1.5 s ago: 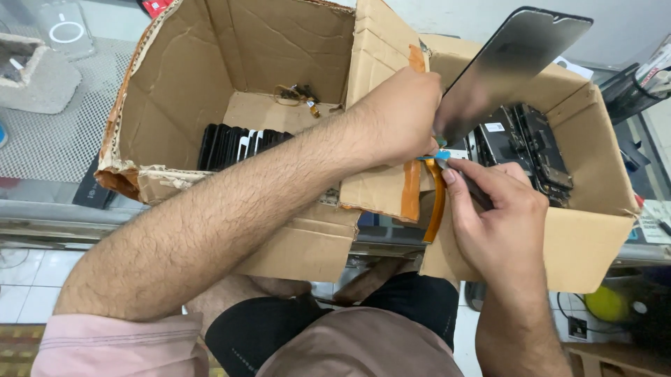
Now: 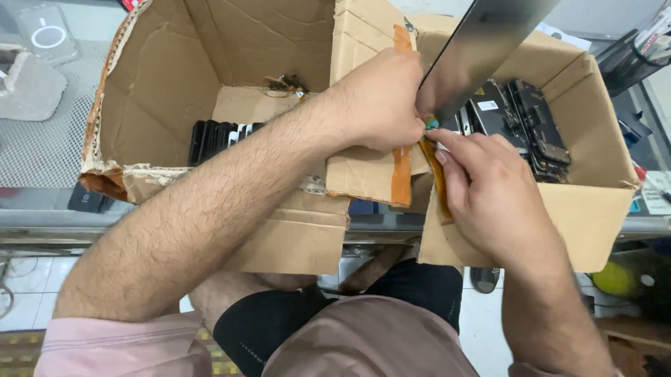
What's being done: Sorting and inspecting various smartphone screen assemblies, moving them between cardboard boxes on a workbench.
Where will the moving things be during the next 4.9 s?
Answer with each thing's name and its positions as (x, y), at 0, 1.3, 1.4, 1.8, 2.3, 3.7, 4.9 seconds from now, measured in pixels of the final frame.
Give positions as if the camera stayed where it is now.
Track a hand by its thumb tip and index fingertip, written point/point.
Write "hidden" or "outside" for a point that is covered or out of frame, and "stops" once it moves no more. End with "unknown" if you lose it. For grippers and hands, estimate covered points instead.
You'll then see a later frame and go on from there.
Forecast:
phone screen with silver back and black-labelled flex cable: (482, 47) (487, 52) (486, 53) (476, 43) (468, 44) stops
thin metal pry tool: (445, 147) (451, 143) (448, 140) (440, 134) (438, 136) (438, 132) (441, 140)
left hand: (408, 115)/(410, 124) (420, 150)/(408, 118) (420, 149)/(412, 120) (419, 151)/(400, 104) (419, 152)/(401, 122) (411, 125)/(392, 114) (402, 122)/(407, 131)
right hand: (446, 154)/(432, 135) (444, 146)/(430, 130) (447, 143)/(430, 128) (451, 127)/(428, 132) (452, 139)/(432, 125) (450, 128)/(433, 124) (455, 139)/(433, 124)

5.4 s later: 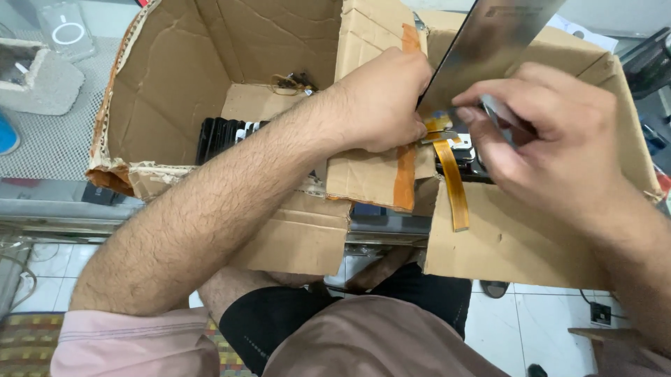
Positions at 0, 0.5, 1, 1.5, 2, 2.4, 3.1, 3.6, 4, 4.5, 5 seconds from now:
phone screen with silver back and black-labelled flex cable: (484, 44) (449, 14) (440, 8) (447, 12) (456, 17) (457, 23) (465, 30) (464, 23) (468, 12) outside (558, 109)
thin metal pry tool: (503, 115) (603, 95) (588, 102) (539, 72) (535, 68) (525, 73) (517, 72) (519, 70) (517, 72) (578, 40) (656, 135)
small piece of blue tape: (470, 116) (525, 88) hidden hidden hidden hidden hidden hidden hidden hidden hidden
left hand: (415, 125)/(400, 112) (445, 82)/(421, 85) (439, 70)/(443, 57) (447, 78)/(445, 39) (450, 80)/(450, 52) (449, 82)/(455, 72) (452, 89)/(457, 72) (444, 80)/(453, 41) (449, 45)/(451, 41) (461, 53)/(464, 10) (375, 157)/(346, 107)
right hand: (465, 108)/(462, 105) (540, 87)/(543, 84) (571, 108)/(590, 101) (474, 114)/(488, 43) (459, 118)/(479, 37) (451, 112)/(465, 84) (457, 95)/(480, 114) (463, 102)/(476, 115) (466, 92)/(469, 96) (513, 60)/(526, 73) (607, 145)/(605, 132)

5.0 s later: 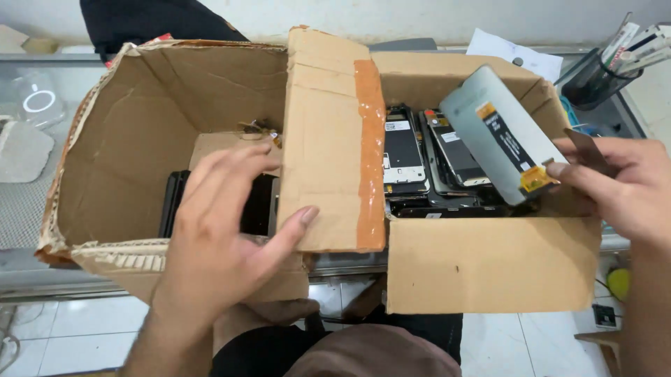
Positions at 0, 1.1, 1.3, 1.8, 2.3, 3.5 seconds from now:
phone screen with silver back and black-labelled flex cable: (502, 134) (531, 158) (529, 141) (461, 144) (405, 152) (396, 156)
thin metal pry tool: (590, 153) (612, 212) (609, 192) (537, 147) (431, 159) (504, 199)
left hand: (312, 211)/(278, 167) (215, 255)/(217, 231) (261, 255)/(244, 196) (285, 212)/(271, 161) (284, 222)/(268, 161) (292, 228)/(270, 163)
right hand: (550, 165)/(546, 152) (576, 199)/(575, 185) (565, 184)/(574, 164) (505, 169)/(504, 169) (410, 167)/(447, 192) (507, 206)/(504, 194)

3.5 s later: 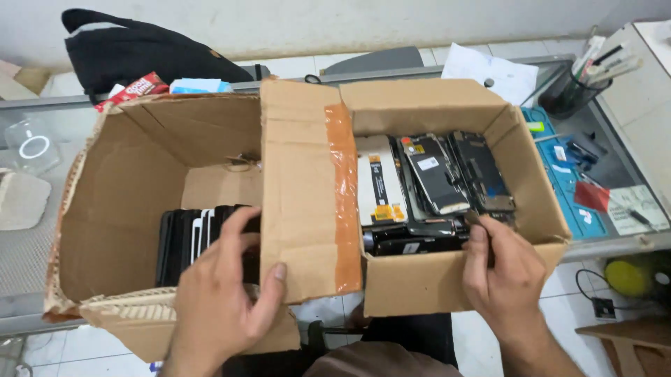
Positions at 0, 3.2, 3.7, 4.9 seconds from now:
thin metal pry tool: (475, 224) (478, 196) (467, 210) (507, 186)
left hand: (278, 268)/(255, 208) (241, 208)/(238, 196) (235, 216)/(239, 202) (143, 170)/(175, 179)
right hand: (478, 231)/(475, 219) (482, 208)/(479, 205) (472, 211)/(469, 209) (463, 195)/(462, 182)

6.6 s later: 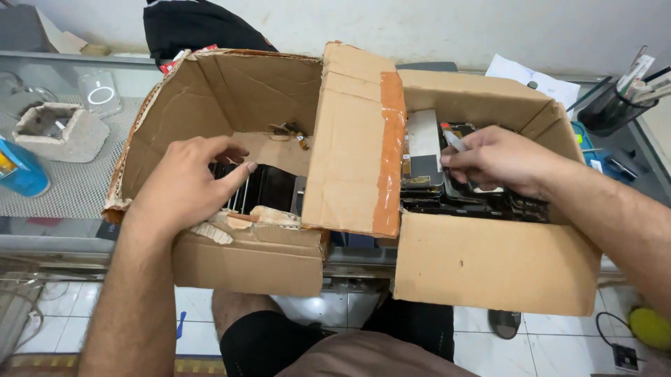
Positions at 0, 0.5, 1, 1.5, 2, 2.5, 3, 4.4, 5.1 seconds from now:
phone screen with silver back and dark grey patch: (421, 149) (426, 162) stops
thin metal pry tool: (455, 142) (512, 213) (524, 231) (526, 234) (517, 226) (351, 108) (352, 117) hidden (386, 137)
left hand: (250, 168)/(249, 159) (233, 173)/(244, 167) (252, 161)/(253, 166) (274, 176)/(275, 172) (272, 177)/(282, 164) (285, 185)/(275, 158) (281, 165)/(276, 155) (288, 205)/(276, 181) (273, 134)/(267, 117)
right hand: (446, 158)/(454, 168) (477, 214)/(489, 194) (493, 220)/(502, 214) (487, 216)/(497, 217) (482, 216)/(491, 219) (330, 127)/(346, 97) (333, 127)/(344, 100) (247, 366)/outside (359, 155)/(365, 126)

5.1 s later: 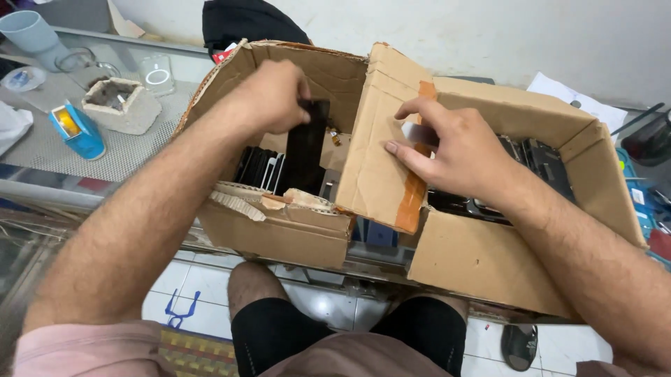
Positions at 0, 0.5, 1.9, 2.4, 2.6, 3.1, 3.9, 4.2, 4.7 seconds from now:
phone screen with black front, silver back and orange flex cable: (305, 145) (374, 55) (422, 105) (414, 101) (414, 96) (450, 106) (440, 78) (459, 81) (488, 94)
thin metal pry tool: (419, 133) (487, 102) hidden hidden (479, 202) (482, 195) (462, 199) (559, 127) (542, 133)
left hand: (310, 122)/(307, 106) outside (395, 139)/(449, 9) (382, 132)/(432, 7) (384, 129)/(429, 0) (419, 163)/(508, 39) (403, 130)/(476, 21) (463, 80)/(469, 31) (520, 69)/(462, 78)
right hand: (391, 148)/(400, 121) (434, 106)/(425, 86) (426, 176)/(475, 97) (464, 143)/(468, 110) (435, 182)/(432, 145) (429, 182)/(441, 133) (442, 170)/(436, 161) (499, 108)/(506, 120) (488, 141)/(501, 153)

